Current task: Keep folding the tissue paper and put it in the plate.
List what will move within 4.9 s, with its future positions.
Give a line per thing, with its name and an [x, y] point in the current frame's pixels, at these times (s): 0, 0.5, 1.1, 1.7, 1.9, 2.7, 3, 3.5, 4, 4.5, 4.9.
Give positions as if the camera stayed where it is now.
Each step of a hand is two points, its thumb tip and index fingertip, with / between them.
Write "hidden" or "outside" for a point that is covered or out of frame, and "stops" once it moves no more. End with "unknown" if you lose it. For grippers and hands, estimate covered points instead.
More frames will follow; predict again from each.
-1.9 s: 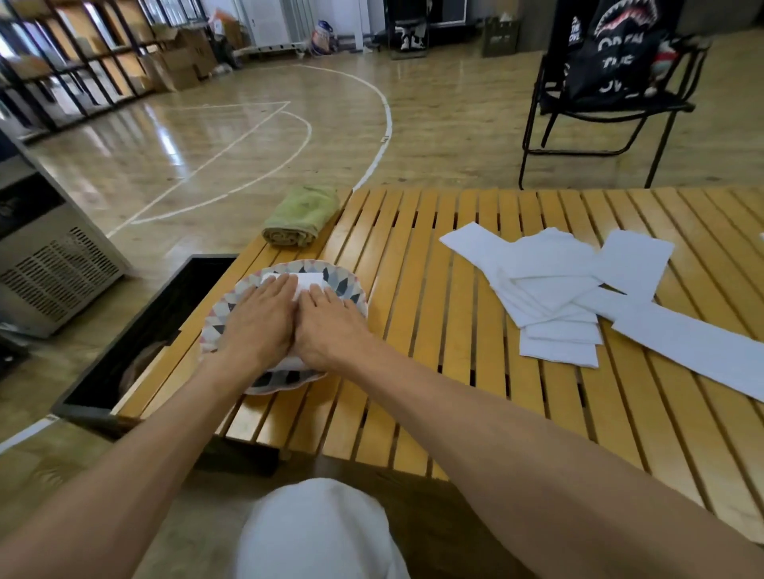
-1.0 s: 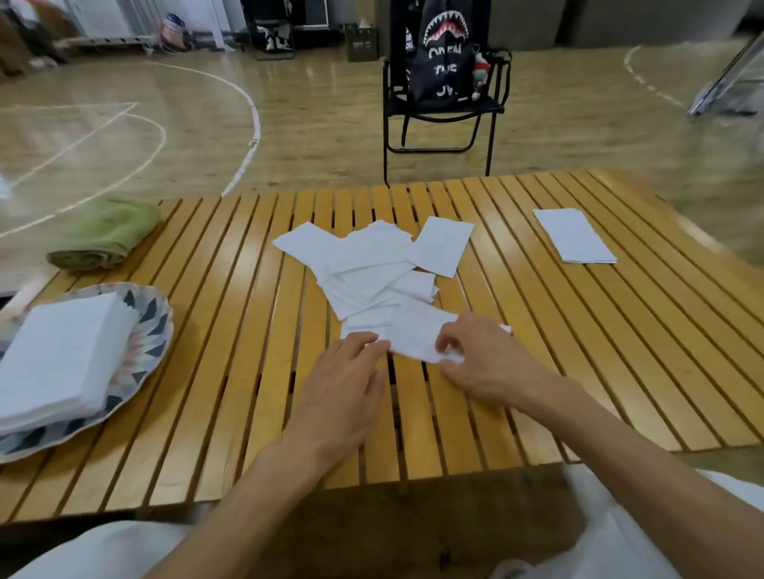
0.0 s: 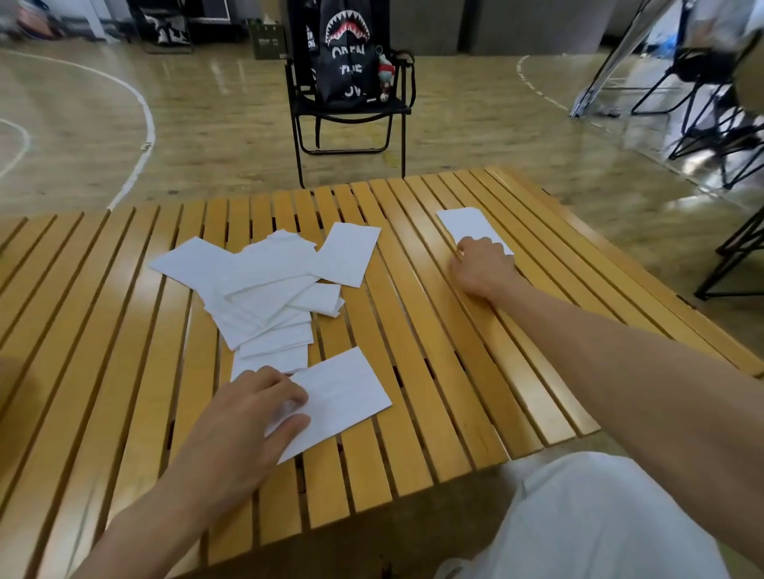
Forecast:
white tissue sheet: [332, 399] [317, 419] [260, 474] [260, 474] [260, 474] hidden hidden hidden hidden hidden hidden
white tissue sheet: [473, 228] [443, 259] [233, 384] [242, 403] [265, 418] [270, 447] [270, 452] [261, 454] [267, 450] stops
white tissue sheet: [271, 362] [271, 362] [271, 362] [271, 362] [271, 362] [271, 362] [271, 362] [271, 362] [287, 304] [303, 340] [263, 349]
left hand: [309, 416]/[316, 397] [301, 423]/[299, 413] [253, 370]/[242, 334] [199, 351]/[230, 360] [214, 390]/[223, 425] [224, 424]/[181, 441] [254, 435]/[260, 412] [255, 433]/[261, 409] [241, 393]/[236, 363] [244, 368]/[214, 309] [209, 356]/[224, 352]
right hand: [458, 260]/[464, 251] [468, 280]/[470, 276] [324, 375]/[298, 372] [321, 354]/[321, 355] [321, 359]/[326, 362] [320, 375]/[325, 359] [298, 394]/[294, 391] [279, 400]/[278, 352] [327, 285]/[320, 272] [336, 290]/[321, 282] [310, 333]/[308, 332]

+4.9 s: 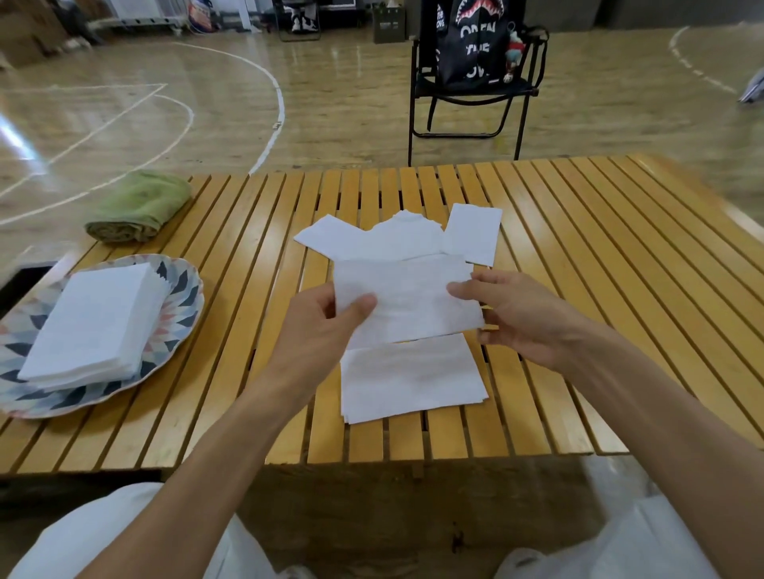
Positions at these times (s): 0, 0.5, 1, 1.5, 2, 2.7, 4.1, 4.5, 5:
white tissue sheet: [406, 298] [423, 371] [414, 374] [410, 379] [420, 378] [420, 378] hidden hidden hidden
white tissue sheet: [473, 233] [473, 233] [473, 233] [473, 233] [473, 233] [430, 244] [419, 372] [416, 375] [411, 380]
left hand: [371, 294]/[379, 294] [370, 361]/[358, 391] [365, 360]/[346, 385] [379, 366]/[386, 352] [387, 366]/[393, 357] [392, 321]/[379, 291] [368, 362]/[358, 376] [363, 364]/[352, 374] [397, 376]/[410, 352]
right hand: [449, 291]/[443, 291] [455, 337]/[469, 353] [449, 350]/[468, 362] [428, 364]/[422, 358] [431, 275]/[450, 250] [458, 250]/[449, 232] [456, 346]/[467, 351] [452, 348]/[465, 351] [422, 362]/[418, 347]

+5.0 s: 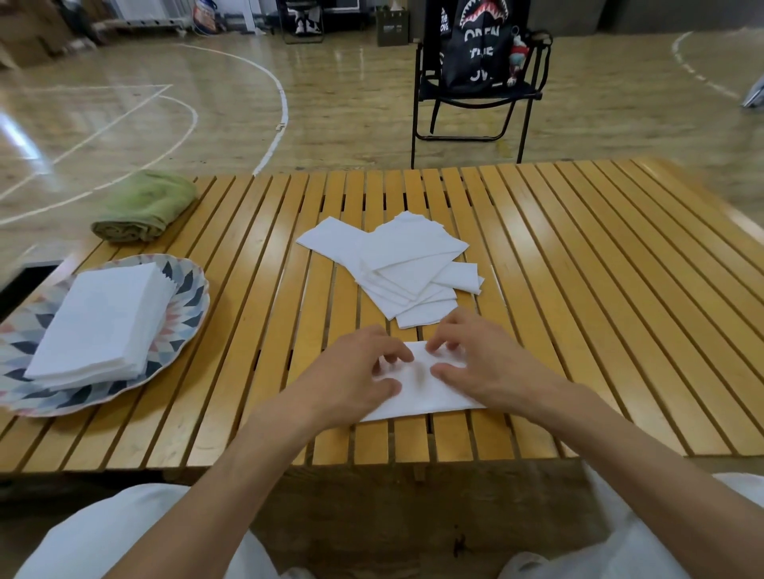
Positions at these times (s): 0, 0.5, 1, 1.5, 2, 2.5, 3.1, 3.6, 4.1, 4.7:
white tissue sheet: [413, 275] [413, 275] [369, 268] [347, 294] [406, 304] [417, 363] [419, 376] stops
left hand: [403, 378]/[416, 354] [378, 337]/[390, 320] [363, 287]/[369, 298] [331, 283]/[354, 281] [364, 285]/[385, 283] [367, 338]/[354, 361] [367, 359]/[347, 377] [371, 345]/[369, 335] [372, 337]/[391, 328] [356, 315]/[364, 295]
right hand: [427, 365]/[423, 350] [396, 288]/[397, 266] [383, 280]/[386, 246] [377, 358]/[356, 320] [463, 297]/[450, 304] [458, 337]/[464, 346] [453, 347]/[464, 349] [445, 339]/[450, 329] [407, 290]/[403, 283] [382, 274]/[392, 257]

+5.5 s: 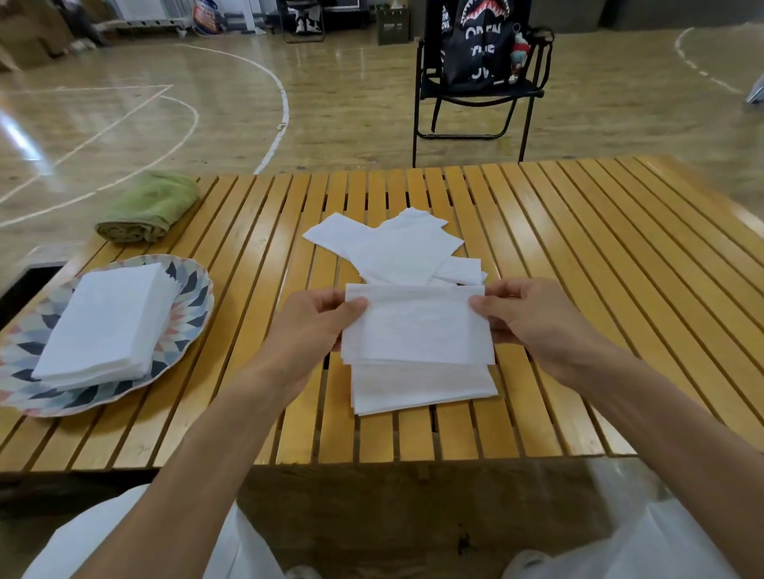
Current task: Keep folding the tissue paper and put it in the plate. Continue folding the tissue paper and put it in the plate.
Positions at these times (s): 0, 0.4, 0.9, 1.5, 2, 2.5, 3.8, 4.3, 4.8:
white tissue sheet: [417, 325] [423, 365] [421, 369] hidden hidden hidden hidden hidden hidden
stack of folded white tissues: hidden hidden hidden [422, 380] [419, 315] [415, 312] [116, 300] [131, 308] [143, 308]
left hand: [362, 299]/[371, 301] [369, 343]/[360, 361] [364, 351]/[352, 361] [399, 368]/[405, 326] [396, 317]/[399, 308] [401, 322]/[416, 283] [46, 285]/[57, 289] [60, 291]/[40, 267] [116, 316]/[116, 280]
right hand: [473, 302]/[473, 303] [465, 325]/[473, 328] [459, 335]/[471, 332] [433, 368]/[439, 347] [437, 296]/[440, 255] [426, 324]/[416, 314] [127, 286]/[146, 284] [127, 282]/[149, 271] [127, 325]/[136, 278]

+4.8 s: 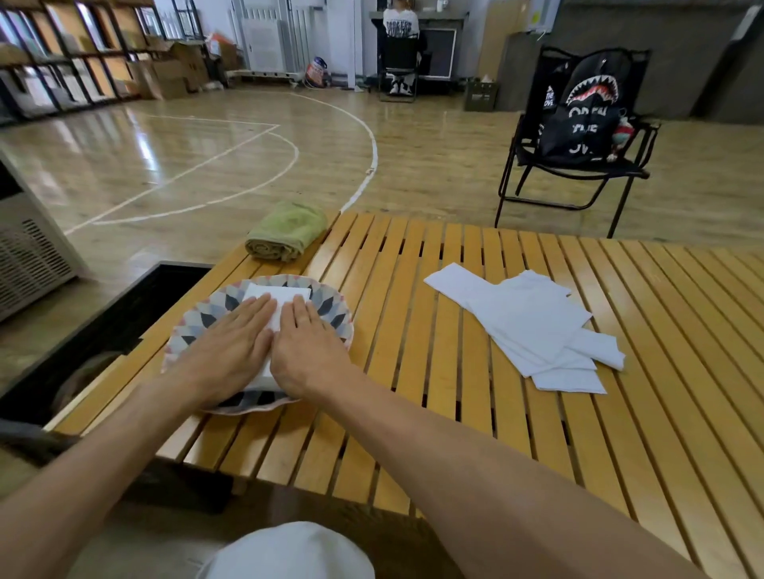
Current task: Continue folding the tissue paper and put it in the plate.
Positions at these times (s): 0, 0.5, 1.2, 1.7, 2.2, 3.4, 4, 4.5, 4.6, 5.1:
stack of folded white tissues: [273, 322] [258, 323] stops
white tissue sheet: [535, 318] [535, 318] [547, 307] [543, 314] [554, 351] [593, 395] [580, 441] [586, 450] stops
white tissue sheet: hidden hidden hidden hidden hidden [563, 326] [563, 326] [550, 313] [548, 315] [539, 321]
left hand: [271, 328]/[273, 295] [357, 318]/[367, 275] [530, 329]/[529, 323] [533, 322]/[528, 323] [533, 353]/[543, 357] [526, 378]/[536, 392] [530, 412]/[529, 377] [536, 432]/[540, 412] [536, 420]/[540, 409] [536, 411]/[536, 406]
right hand: [277, 338]/[289, 296] [361, 324]/[364, 286] [544, 337]/[546, 333] [552, 331]/[550, 317] [589, 349]/[570, 333] [639, 382]/[641, 397] [609, 382]/[611, 378] [508, 337]/[516, 322] [507, 337]/[514, 326] [518, 325]/[493, 304]

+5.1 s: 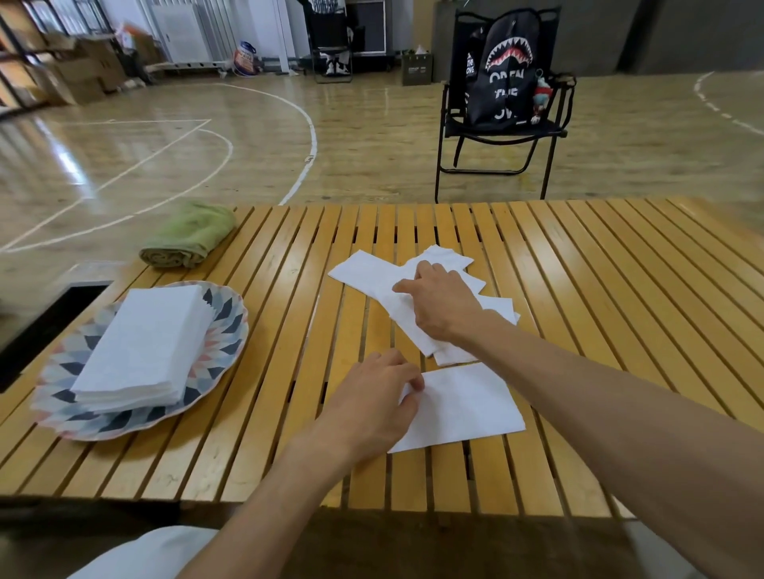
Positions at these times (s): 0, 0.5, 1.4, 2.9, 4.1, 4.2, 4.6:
white tissue sheet: [427, 293] [434, 310] [463, 354] [471, 410] stops
white tissue sheet: [499, 309] [499, 309] [499, 309] [499, 309] [468, 305] [469, 305] [474, 306]
left hand: [422, 381]/[427, 376] [417, 369]/[421, 348] [415, 351]/[425, 348] [447, 413]/[450, 391] [431, 388]/[436, 371] [431, 387]/[435, 368] [426, 362]/[414, 316]
right hand: [418, 298]/[395, 282] [414, 281]/[412, 280] [482, 342]/[476, 337] [484, 388]/[479, 380] [508, 312]/[509, 307] [509, 303]/[508, 299] [518, 287]/[515, 275]

